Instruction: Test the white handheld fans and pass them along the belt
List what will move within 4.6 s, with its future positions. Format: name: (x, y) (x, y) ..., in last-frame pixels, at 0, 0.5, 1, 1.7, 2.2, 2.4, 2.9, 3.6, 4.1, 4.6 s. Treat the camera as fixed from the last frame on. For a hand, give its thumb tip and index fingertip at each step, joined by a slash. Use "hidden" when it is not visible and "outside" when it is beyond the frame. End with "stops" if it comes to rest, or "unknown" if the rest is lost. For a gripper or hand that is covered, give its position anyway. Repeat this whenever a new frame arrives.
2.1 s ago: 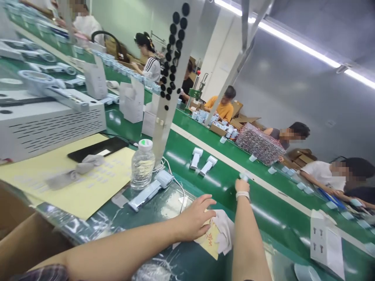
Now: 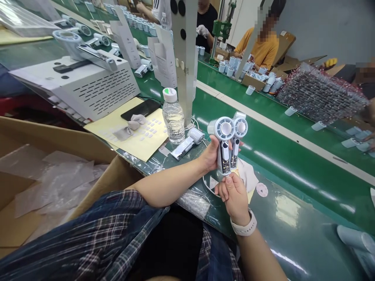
pale blue-white handheld fan: (224, 143) (223, 143) (222, 142) (219, 138) (225, 143) (219, 133) (228, 142) (238, 152) (241, 153) (240, 150)
pale blue-white handheld fan: (237, 140) (235, 140) (238, 143) (229, 135) (250, 150) (250, 146) (298, 195) (289, 184) (269, 170) (263, 170)
pale blue-white handheld fan: (240, 116) (240, 116) (240, 116) (240, 116) (229, 134) (226, 139) (220, 149) stops
white charging cable: (210, 189) (211, 191) (215, 187) (222, 188) (224, 190) stops
left hand: (214, 128)/(227, 148) (212, 136)/(229, 151) (209, 131)/(228, 150) (210, 127)/(227, 145) (219, 131)/(231, 146) (220, 127)/(228, 138) unknown
right hand: (228, 174)/(224, 182) (228, 174)/(222, 181) (233, 173)/(229, 183) (243, 168)/(240, 167) unknown

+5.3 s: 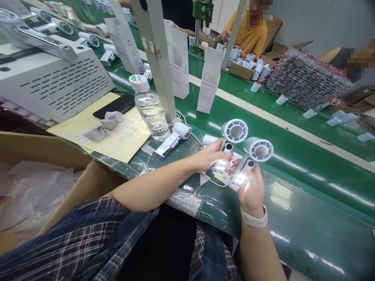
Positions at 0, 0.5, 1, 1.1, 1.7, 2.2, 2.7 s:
pale blue-white handheld fan: (230, 144) (225, 145) (236, 154) (236, 154) (229, 153) (236, 153) (236, 155)
pale blue-white handheld fan: (251, 161) (249, 161) (258, 167) (258, 168) (254, 170) (259, 168) (257, 168)
left hand: (233, 157)/(231, 148) (229, 142)/(223, 143) (232, 156)/(229, 151) (231, 157)/(230, 151) (234, 156)/(234, 156) (235, 161)/(236, 149) (237, 157)/(237, 149)
right hand: (243, 165)/(243, 160) (250, 164)/(248, 160) (266, 166)/(252, 158) (266, 168)/(253, 160) (261, 170)/(248, 171) (270, 170)/(262, 159) (266, 168)/(268, 157)

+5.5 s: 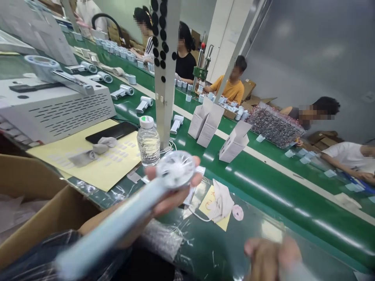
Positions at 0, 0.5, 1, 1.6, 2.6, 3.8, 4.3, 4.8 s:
pale blue-white handheld fan: (138, 207) (209, 204) (269, 242) (328, 279) hidden hidden hidden hidden
pale blue-white handheld fan: hidden (228, 198) (283, 242) outside hidden hidden hidden hidden
pale blue-white handheld fan: (192, 187) (192, 187) (192, 187) (178, 170) (186, 197) (199, 172) (199, 173) (192, 169)
pale blue-white handheld fan: (163, 167) (163, 167) (163, 167) (168, 163) (182, 177) (213, 170) (214, 171) (211, 168)
white charging cable: (199, 218) (199, 218) (199, 218) (199, 218) (205, 217) (188, 217) (187, 219) (191, 216)
left hand: (187, 172)/(200, 159) (212, 201)/(212, 172) (194, 180)/(188, 174) (177, 182)/(172, 173) (180, 204)/(177, 193) (189, 163)/(207, 177) (189, 167)/(208, 179) (183, 155)/(203, 174)

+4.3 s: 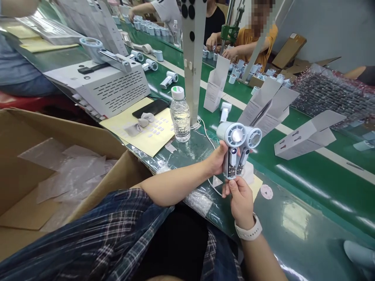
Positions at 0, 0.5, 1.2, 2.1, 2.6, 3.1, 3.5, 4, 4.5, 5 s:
pale blue-white handheld fan: (233, 147) (227, 141) (229, 145) (250, 155) (253, 158) (248, 154) (249, 155) (249, 156) (245, 149) (246, 151)
pale blue-white handheld fan: (248, 148) (244, 144) (245, 141) (274, 169) (274, 170) (271, 170) (270, 172) stops
white charging cable: (215, 189) (219, 188) (223, 195) (229, 192) stops
left hand: (221, 141)/(238, 157) (214, 128)/(233, 150) (215, 133)/(238, 146) (249, 174)/(249, 160) (252, 177)/(252, 164) (250, 169)/(246, 160) (251, 169)/(247, 158) (248, 170)/(249, 155) (244, 170)/(246, 154) (245, 170)/(246, 154)
right hand: (231, 178)/(226, 185) (233, 177)/(228, 184) (240, 179)/(235, 187) (262, 180)/(261, 175) (259, 180)/(260, 175) (261, 180)/(259, 175) (261, 180)/(258, 177) (259, 175)/(257, 174) (263, 177)/(258, 174) (265, 178)/(258, 176)

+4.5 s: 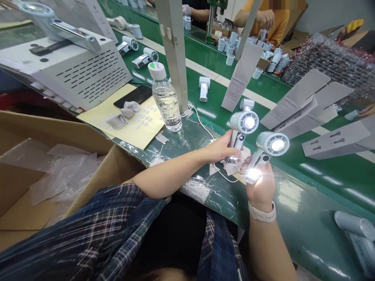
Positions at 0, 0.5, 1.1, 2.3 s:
pale blue-white handheld fan: (240, 133) (242, 135) (245, 141) (247, 147)
pale blue-white handheld fan: (265, 154) (265, 155) (265, 159) (273, 165)
left hand: (241, 155)/(242, 138) (241, 155)/(241, 138) (249, 158)/(241, 142) (243, 155)/(245, 143)
right hand: (260, 161)/(255, 158) (262, 161)/(255, 159) (274, 162)/(259, 155) (282, 167)/(276, 156)

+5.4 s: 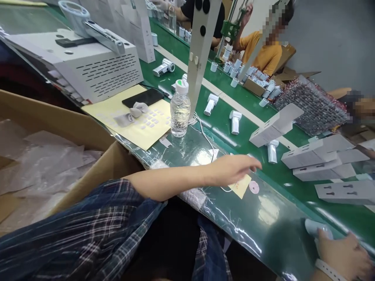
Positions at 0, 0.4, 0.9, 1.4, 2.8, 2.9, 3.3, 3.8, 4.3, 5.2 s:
pale blue-white handheld fan: (328, 236) (330, 239) (334, 246) (339, 257) (339, 257) (339, 257) hidden hidden hidden hidden
pale blue-white handheld fan: (272, 150) (270, 146) (278, 164) (223, 135) (223, 141) (224, 141) (225, 143) (221, 138) (224, 140) (244, 150)
pale blue-white handheld fan: (235, 121) (235, 121) (235, 121) (235, 121) (235, 142) (235, 141) (237, 143) (233, 140) (235, 140) (259, 166)
white charging cable: (223, 189) (223, 189) (223, 189) (223, 189) (208, 189) (208, 190) (207, 187) (210, 181) (214, 185) (224, 182)
left hand: (245, 169)/(255, 167) (233, 153)/(239, 138) (234, 140)/(228, 142) (231, 136)/(230, 140) (221, 125)/(233, 142) (217, 122)/(231, 142) (216, 128)/(229, 149) (207, 119)/(223, 142) (214, 123)/(228, 144) (240, 162)/(236, 151)
right hand: (313, 214)/(335, 210) (266, 160)/(268, 157) (290, 186)/(288, 182) (237, 157)/(233, 149) (223, 173)/(224, 171) (221, 174)/(220, 172) (222, 169)/(221, 180) (225, 167)/(222, 176) (230, 168)/(224, 173) (251, 170)/(250, 167)

